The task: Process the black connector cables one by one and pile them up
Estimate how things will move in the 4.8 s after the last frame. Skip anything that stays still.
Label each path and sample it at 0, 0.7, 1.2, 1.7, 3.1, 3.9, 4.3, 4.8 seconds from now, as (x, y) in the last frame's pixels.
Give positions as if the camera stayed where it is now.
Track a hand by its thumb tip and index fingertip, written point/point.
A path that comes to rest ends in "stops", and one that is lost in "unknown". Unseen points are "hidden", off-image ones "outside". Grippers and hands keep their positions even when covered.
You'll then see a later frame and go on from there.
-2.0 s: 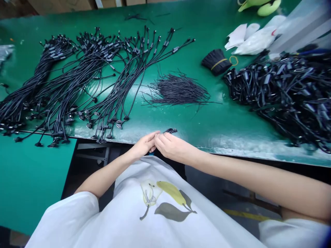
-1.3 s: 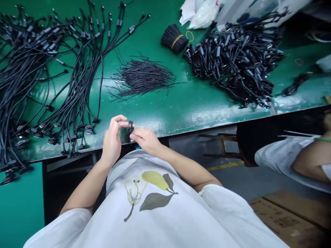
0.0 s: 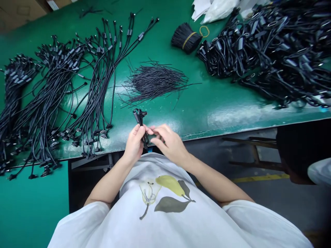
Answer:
black connector cable: hidden hidden hidden (94, 93) (136, 138) (136, 136) (135, 136) (141, 142)
left hand: (147, 126)/(149, 131) (118, 135)/(119, 129) (113, 122)/(114, 123) (82, 130)/(88, 132) (135, 142)/(141, 143) (130, 139)/(136, 145) (125, 136)/(137, 143) (148, 150)/(151, 149)
right hand: (149, 139)/(150, 134) (313, 48)/(302, 62) (137, 111)/(134, 111) (111, 49)/(113, 57) (147, 155)/(153, 160) (143, 126)/(142, 134) (145, 115)/(143, 127) (141, 135)/(142, 139)

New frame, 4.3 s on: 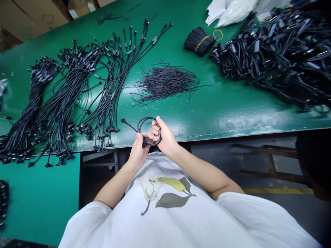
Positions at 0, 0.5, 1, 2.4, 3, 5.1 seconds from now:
black connector cable: (146, 132) (153, 137) (159, 134) (159, 149) (147, 125) (144, 147)
left hand: (138, 131)/(148, 139) (158, 146)/(161, 146) (155, 141)/(157, 151) (155, 152)/(157, 154) (147, 131)/(151, 135) (132, 135)/(148, 141)
right hand: (157, 113)/(154, 124) (155, 130)/(154, 135) (177, 118)/(156, 119) (163, 152)/(166, 148) (205, 78)/(201, 81) (141, 147)/(143, 147)

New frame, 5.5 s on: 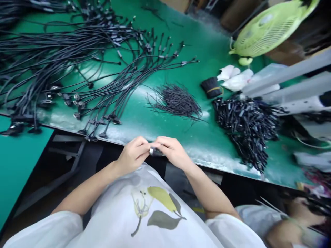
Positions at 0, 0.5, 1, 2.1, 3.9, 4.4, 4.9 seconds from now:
black connector cable: (155, 151) (169, 147) (168, 132) hidden hidden hidden hidden
black connector cable: hidden hidden hidden hidden (196, 77) (175, 137) (165, 120)
left hand: (149, 149)/(157, 148) (170, 145)/(173, 143) (172, 130)/(169, 131) (131, 123)/(129, 116) (122, 137)/(124, 134) (173, 144)/(175, 143) (145, 122)/(153, 115)
right hand: (153, 143)/(156, 152) (174, 143)/(170, 144) (169, 151)/(167, 137) (279, 104)/(272, 102) unknown

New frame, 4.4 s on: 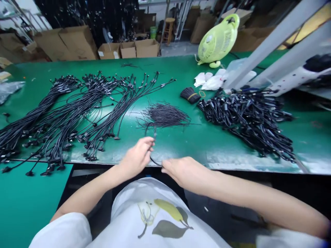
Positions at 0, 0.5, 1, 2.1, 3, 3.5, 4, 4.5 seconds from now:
black connector cable: (153, 146) (142, 135) (149, 140) (161, 149) (160, 148) (166, 158) (153, 162) (156, 163)
left hand: (148, 151)/(152, 150) (123, 140)/(129, 135) (144, 141)/(147, 142) (149, 143)/(155, 152) (163, 157)/(160, 165) (169, 165)/(164, 175) (158, 168)/(154, 167) (157, 164)/(152, 166)
right hand: (166, 166)/(171, 169) (183, 144)/(178, 142) (166, 159)/(167, 161) (170, 139)/(166, 144) (164, 140)/(159, 140) (162, 142)/(161, 142) (163, 159)/(161, 161) (160, 164)/(161, 162)

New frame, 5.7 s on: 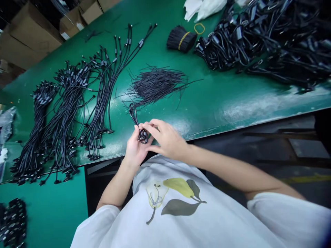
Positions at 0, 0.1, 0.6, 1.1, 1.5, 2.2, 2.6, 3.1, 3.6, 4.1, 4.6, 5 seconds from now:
black connector cable: (139, 126) (136, 124) (131, 125) (144, 130) (147, 132) (156, 143) (158, 143) (146, 133) (147, 135) (153, 124) (146, 150) (148, 127)
black twist tie: hidden hidden hidden hidden hidden hidden hidden (186, 83) (184, 83) (147, 128) hidden hidden
left hand: (138, 123)/(143, 130) (135, 121)/(142, 129) (130, 124)/(139, 130) (148, 137)/(152, 138) (143, 132)/(154, 138) (153, 145)/(155, 150) (157, 145)/(157, 151) (144, 136)/(148, 141) (146, 138)/(151, 142) (150, 129)/(154, 122) (151, 141)/(153, 144) (151, 142)/(147, 124)
right hand: (145, 144)/(143, 122) (142, 144)/(143, 125) (145, 138)/(139, 128) (144, 125)/(143, 115) (152, 118)/(147, 110) (159, 139)/(165, 138) (162, 143)/(165, 144) (195, 77)/(191, 80) (189, 78)/(187, 81) (154, 133)/(154, 134) (150, 147)/(148, 144) (148, 135)/(152, 137)

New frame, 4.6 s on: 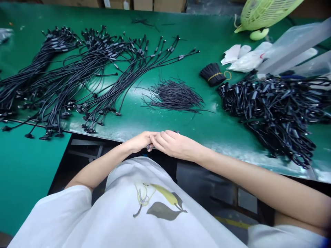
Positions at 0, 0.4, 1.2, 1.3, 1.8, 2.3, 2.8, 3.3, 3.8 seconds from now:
black connector cable: (153, 145) (165, 126) (152, 136) (157, 137) (161, 136) (165, 131) (173, 132) hidden hidden
left hand: (163, 139)/(161, 143) (159, 140)/(161, 123) (149, 121)/(157, 129) (152, 130)/(155, 138) (163, 139)/(164, 131) (171, 131)/(170, 132) (186, 138)/(181, 132) (95, 144)/(90, 132) (33, 199)/(36, 195)
right hand: (161, 143)/(157, 140) (164, 132)/(164, 136) (158, 137)/(156, 141) (161, 135)/(159, 139) (167, 136)/(165, 142) (169, 138)/(168, 137) (169, 143)/(177, 130) unknown

